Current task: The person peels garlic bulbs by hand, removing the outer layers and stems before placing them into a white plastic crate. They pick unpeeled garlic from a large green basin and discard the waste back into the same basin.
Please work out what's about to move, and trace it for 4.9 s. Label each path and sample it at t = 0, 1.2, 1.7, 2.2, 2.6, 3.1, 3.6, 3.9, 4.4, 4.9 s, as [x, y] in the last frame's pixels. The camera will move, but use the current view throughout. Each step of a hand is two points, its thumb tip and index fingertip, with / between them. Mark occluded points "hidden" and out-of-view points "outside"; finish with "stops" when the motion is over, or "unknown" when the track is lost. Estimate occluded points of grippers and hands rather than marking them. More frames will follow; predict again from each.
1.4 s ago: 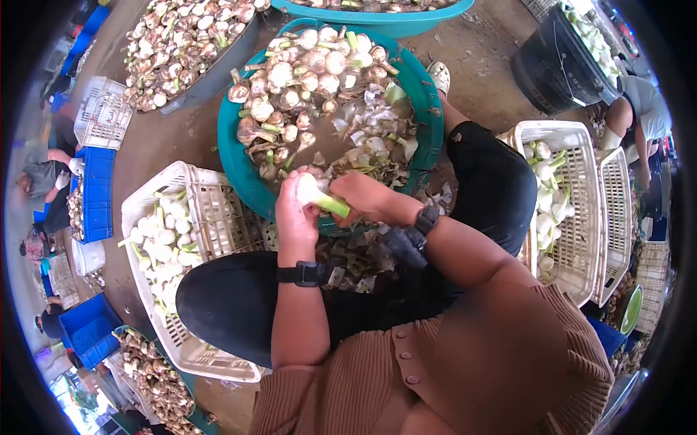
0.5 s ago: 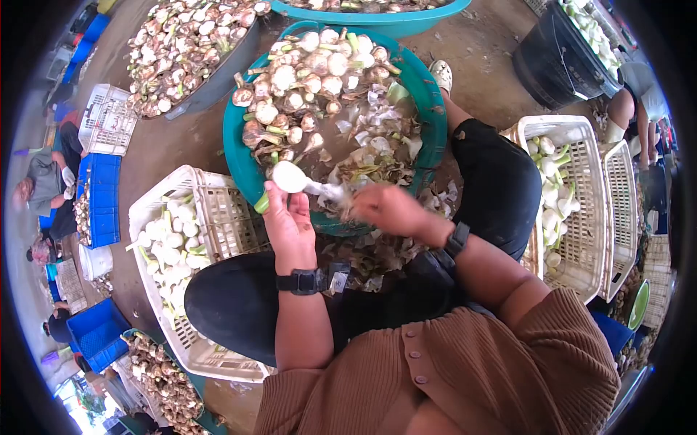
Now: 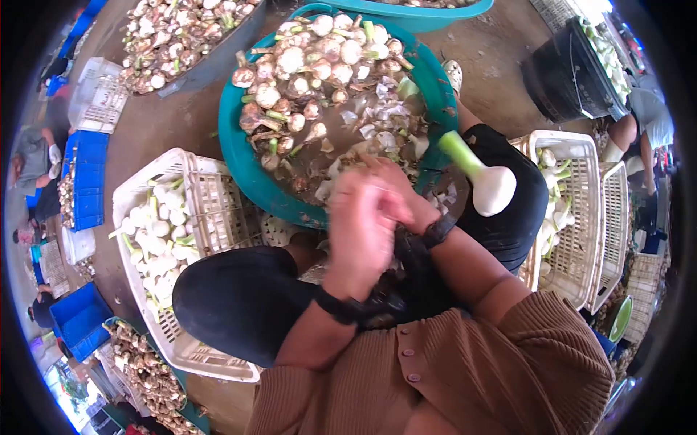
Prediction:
garlic bulb with green stem: [490, 187] hidden [453, 168] [468, 177] [528, 217] [414, 196] hidden hidden hidden hidden
garlic bulb with green stem: hidden hidden hidden hidden hidden hidden hidden [285, 182] [319, 176] [348, 196]
left hand: [370, 179]/[379, 181] [347, 172]/[345, 171] [364, 160]/[355, 153] [398, 150]/[390, 140] [534, 177]/[532, 183] [410, 168]/[415, 173] [291, 161]/[292, 151] [249, 184]/[263, 185] [317, 161]/[310, 155] [367, 210]/[357, 171]
right hand: [363, 181]/[358, 173] [545, 166]/[536, 158] [461, 197]/[460, 194] [474, 178]/[465, 176] [535, 245]/[555, 197] [443, 232]/[450, 215] [304, 159]/[311, 154] [282, 172]/[286, 171] [340, 200]/[350, 200] [365, 176]/[367, 186]

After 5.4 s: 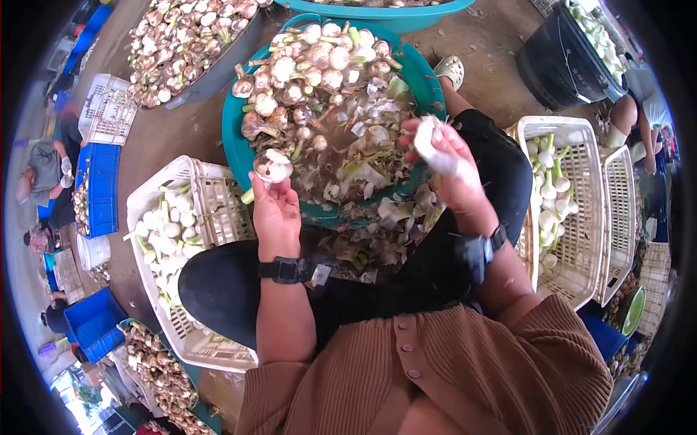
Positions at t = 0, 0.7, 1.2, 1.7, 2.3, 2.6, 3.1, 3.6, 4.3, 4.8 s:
garlic bulb with green stem: [272, 166] [298, 176] [276, 189] [634, 223] hidden hidden hidden hidden hidden hidden
garlic bulb with green stem: hidden hidden hidden hidden [323, 153] [321, 188] [356, 193] [300, 172] [203, 200] hidden
left hand: [257, 174]/[269, 170] [275, 166]/[285, 165] [256, 176]/[281, 177] [259, 166]/[278, 168] [282, 161]/[303, 164] [316, 170]/[326, 177] [354, 194]/[366, 172] [274, 167]/[287, 167] [194, 200]/[211, 198] [217, 185]/[240, 181]
right hand: [433, 135]/[412, 125] [390, 181]/[385, 171] [368, 168]/[366, 147] [314, 137]/[313, 129] [325, 186]/[321, 174] [338, 184]/[342, 192] [362, 190]/[359, 189] [377, 191]/[373, 177] [261, 186]/[251, 164] [304, 149]/[311, 146]

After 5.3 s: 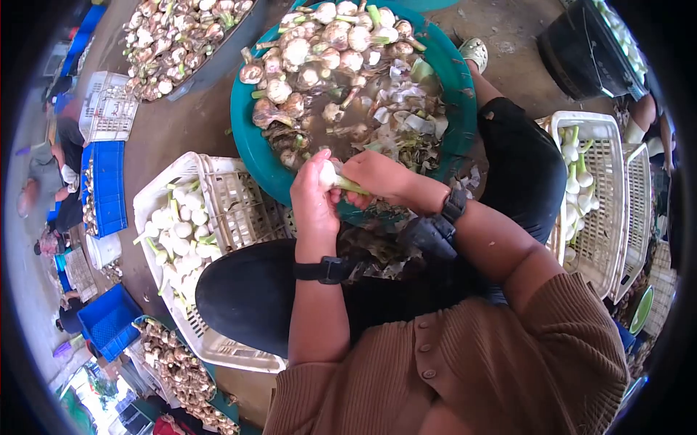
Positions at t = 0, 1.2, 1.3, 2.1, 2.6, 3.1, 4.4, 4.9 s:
garlic bulb with green stem: [330, 175] [307, 162] [296, 168] hidden hidden hidden hidden hidden
garlic bulb with pale stem: hidden hidden hidden [309, 161] [337, 176] [360, 177] [342, 182] [329, 174]
left hand: [315, 155]/[327, 151] [277, 160]/[286, 162] [271, 163]/[284, 163] [288, 155]/[298, 156] [326, 156]/[333, 162] [363, 183]/[365, 153] [309, 164]/[325, 149] [293, 162]/[305, 153]
right hand: [340, 174]/[345, 187] [321, 151]/[321, 141] [324, 154]/[324, 150] [313, 138]/[311, 116] [353, 174]/[359, 173] [364, 156]/[365, 165] [360, 163]/[356, 155] [352, 190]/[351, 168]

